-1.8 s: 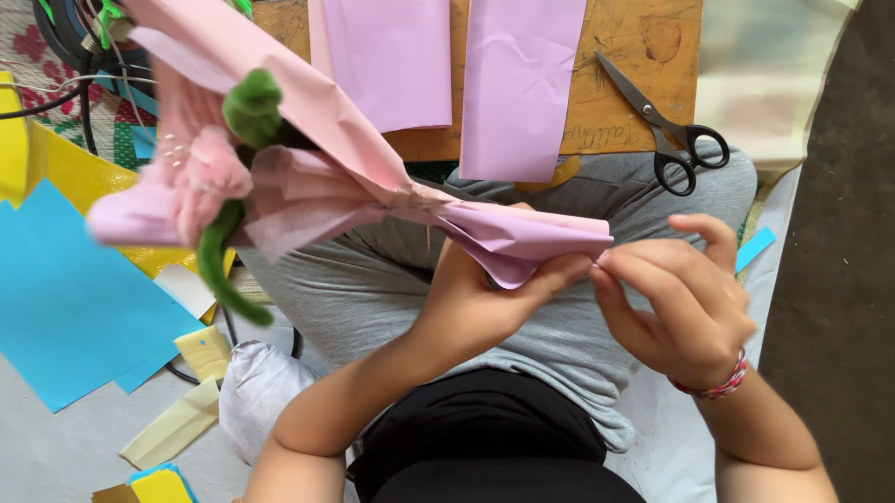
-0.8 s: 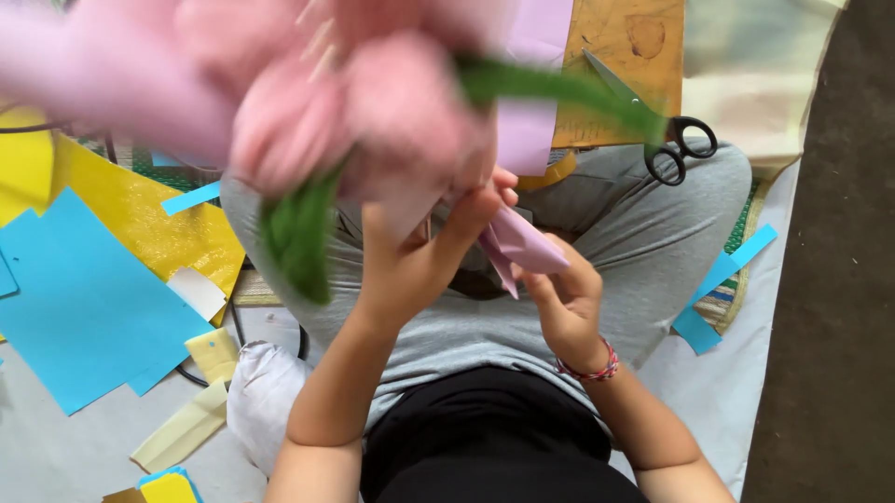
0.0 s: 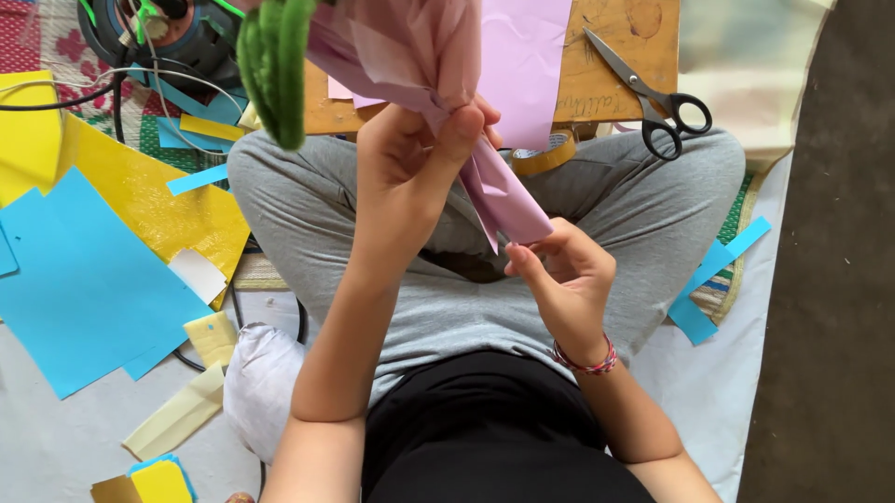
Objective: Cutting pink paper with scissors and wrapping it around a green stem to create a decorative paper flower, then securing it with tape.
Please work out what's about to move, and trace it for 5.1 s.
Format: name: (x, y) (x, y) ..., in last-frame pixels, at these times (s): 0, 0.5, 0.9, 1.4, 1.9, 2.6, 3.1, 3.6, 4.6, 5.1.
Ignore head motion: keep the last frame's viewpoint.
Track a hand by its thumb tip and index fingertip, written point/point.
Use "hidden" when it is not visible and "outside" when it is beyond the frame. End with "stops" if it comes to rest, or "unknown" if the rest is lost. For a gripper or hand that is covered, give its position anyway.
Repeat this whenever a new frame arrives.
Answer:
pink paper-wrapped flower bouquet: (420, 63) (407, 73) (390, 91) (382, 100) (368, 101) (207, 119) (202, 109) (224, 111) (255, 81) (244, 74)
roll of clear yellowish tape: (541, 151) (541, 151) (541, 151) (541, 151) (541, 151) (541, 151) (541, 151) (541, 151) (652, 253) (533, 80)
left hand: (474, 127)/(488, 118) (455, 144)/(472, 135) (428, 155)/(451, 150) (418, 161)/(442, 163) (406, 158)/(430, 153) (272, 150)/(298, 141) (256, 134)/(286, 131) (274, 130)/(302, 138) (305, 114)/(330, 121) (303, 113)/(327, 122)
right hand: (509, 254)/(520, 242) (510, 260)/(509, 258) (491, 282)/(508, 266) (497, 280)/(495, 261) (488, 281)/(499, 278) (610, 189)/(610, 204) (511, 167)/(505, 160) (449, 220)/(443, 213) (661, 304)/(656, 268) (533, 129)/(537, 109)

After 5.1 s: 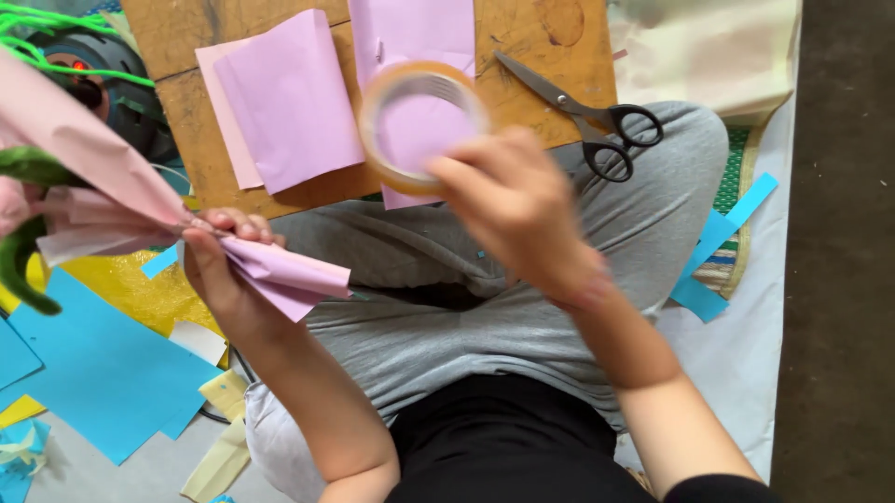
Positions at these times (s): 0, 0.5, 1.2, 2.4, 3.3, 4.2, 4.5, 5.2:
pink paper-wrapped flower bouquet: (126, 203) (138, 153) (148, 75) (241, 106) (190, 114) stops
roll of clear yellowish tape: (424, 126) (353, 127) stops
narrow pink paper strip: hidden hidden hidden (576, 246) (458, 214) (414, 229) (414, 237) (422, 230)
left hand: (185, 243)/(225, 227) (201, 211)/(232, 205) (257, 152)/(278, 143) (345, 138)/(347, 159) (380, 235)/(389, 271) (399, 241)/(389, 226) (396, 235)/(393, 229) (399, 224)/(391, 224)
right hand: (440, 180)/(433, 164) (777, 206)/(767, 183) (679, 45)/(661, 35) (570, 187)/(570, 173) (477, 186)/(479, 182) (419, 226)/(418, 226) (416, 240)/(412, 226) (422, 206)/(417, 208)

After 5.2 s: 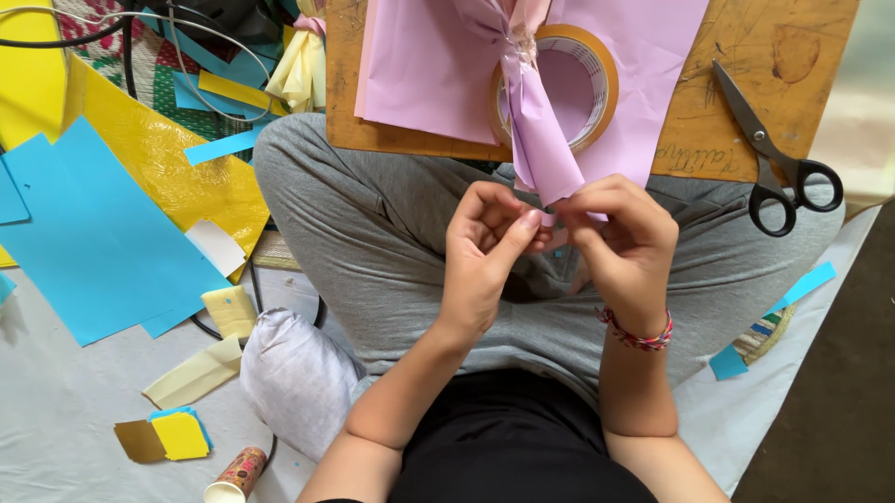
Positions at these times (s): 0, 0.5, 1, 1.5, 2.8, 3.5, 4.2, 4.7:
narrow pink paper strip: (554, 229) (549, 221) (555, 254) (551, 260) (558, 252) (558, 231) (554, 229) (547, 205)
left hand: (533, 214)/(517, 207) (534, 215)/(523, 204) (550, 221)/(546, 207) (545, 217)/(543, 210) (552, 218)/(544, 203) (551, 205)/(558, 205) (543, 207)/(552, 209) (540, 202)/(552, 204)

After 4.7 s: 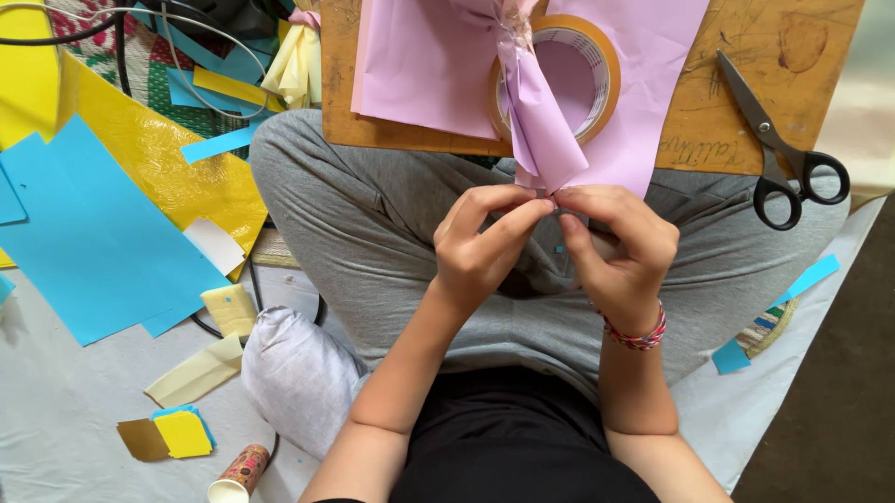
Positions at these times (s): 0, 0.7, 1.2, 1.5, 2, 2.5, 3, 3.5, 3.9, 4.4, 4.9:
pink paper-wrapped flower bouquet: (509, 28) (511, 25) (513, 24) (518, 20) (520, 19) (517, 18) (498, 26) (417, 40) (387, 92) (576, 406) outside
narrow pink paper strip: (545, 200) (545, 194) (546, 191) (553, 191) (555, 187) (559, 202) (561, 205) (601, 220) (679, 267) (887, 390) outside
left hand: (538, 197)/(550, 199) (541, 184)/(546, 186) (544, 184)/(547, 182) (536, 193)/(550, 186) (565, 207)/(557, 172) (539, 197)/(534, 170) (560, 185)/(562, 164) (597, 233)/(590, 216) (631, 262)/(614, 240) outside outside
right hand: (562, 204)/(559, 200) (548, 197)/(554, 193) (553, 188)/(558, 190) (562, 181)/(563, 185) (573, 176)/(575, 176) (578, 174)/(579, 178) (580, 178)/(582, 181) (607, 226)/(596, 231) (646, 263)/(644, 258) (761, 426)/(756, 465) outside

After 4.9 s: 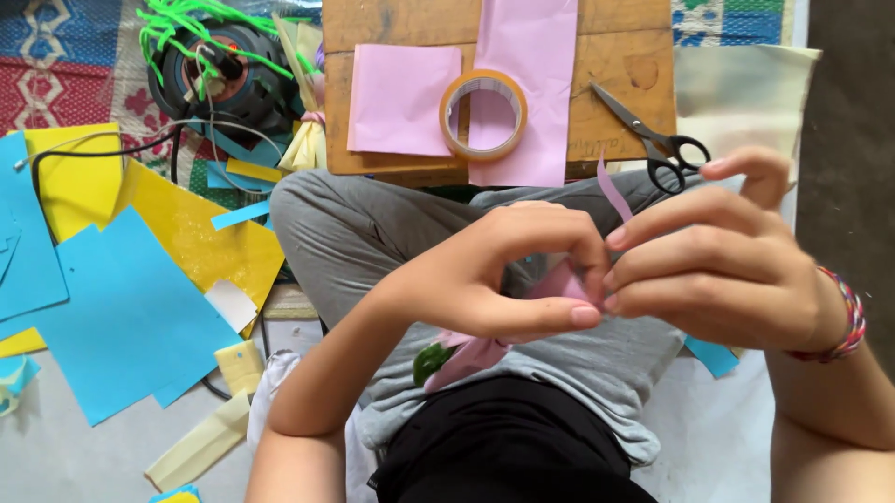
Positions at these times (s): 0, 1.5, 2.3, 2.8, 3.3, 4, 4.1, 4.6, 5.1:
pink paper-wrapped flower bouquet: (496, 328) (539, 243) (517, 291) (523, 258) (510, 251) (502, 242) (503, 243) (473, 240) (529, 276)
narrow pink paper strip: (613, 193) (625, 256) (623, 246) (615, 246) (607, 245) (609, 302) (613, 303) (580, 313) (523, 230)
left hand: (588, 319)/(588, 300) (598, 248)/(596, 237) (596, 244)/(597, 229) (591, 235)/(589, 221) (580, 224)/(575, 209) (597, 253)/(599, 230) (595, 245)/(594, 226) (594, 239)/(602, 214) (596, 239)/(591, 226)
right hand: (616, 287)/(614, 310) (625, 242)/(632, 218) (623, 225)/(629, 205) (621, 226)/(627, 204) (640, 270)/(621, 267) (640, 268)/(614, 253) (646, 252)/(624, 241) (624, 236)/(606, 216) (617, 206)/(629, 140)

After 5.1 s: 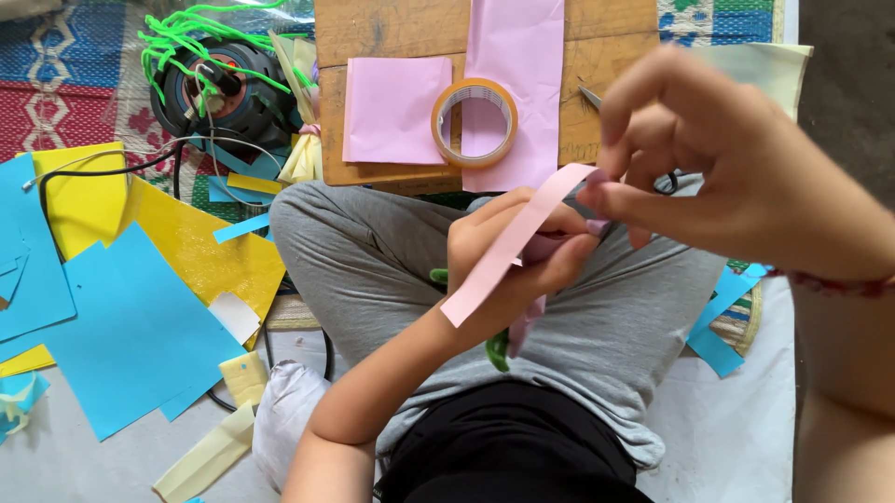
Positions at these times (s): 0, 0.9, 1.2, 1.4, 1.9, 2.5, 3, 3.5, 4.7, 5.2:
pink paper-wrapped flower bouquet: (524, 279) (519, 301) (521, 302) (522, 303) (521, 286) (527, 287) (511, 281) (470, 273) (426, 280) (433, 281)
narrow pink paper strip: (517, 235) (731, 271) (706, 201) (720, 183) (722, 263) (758, 255) (752, 268) (677, 255) (627, 298) (630, 299)
left hand: (589, 241)/(583, 229) (576, 250)/(570, 240) (576, 248)/(570, 239) (577, 249)/(572, 236) (584, 235)/(577, 221) (574, 222)/(566, 211) (574, 251)/(565, 232) (570, 280)/(561, 264) (549, 296)/(544, 279) (550, 284)/(534, 266)
right hand: (608, 209)/(615, 143) (632, 246)/(637, 228) (653, 271)/(630, 239) (609, 247)/(636, 223) (617, 229)/(616, 213) (652, 233)/(638, 210) (625, 230)/(634, 195) (617, 250)/(656, 197) (568, 281)/(578, 274) (565, 276)/(576, 268)

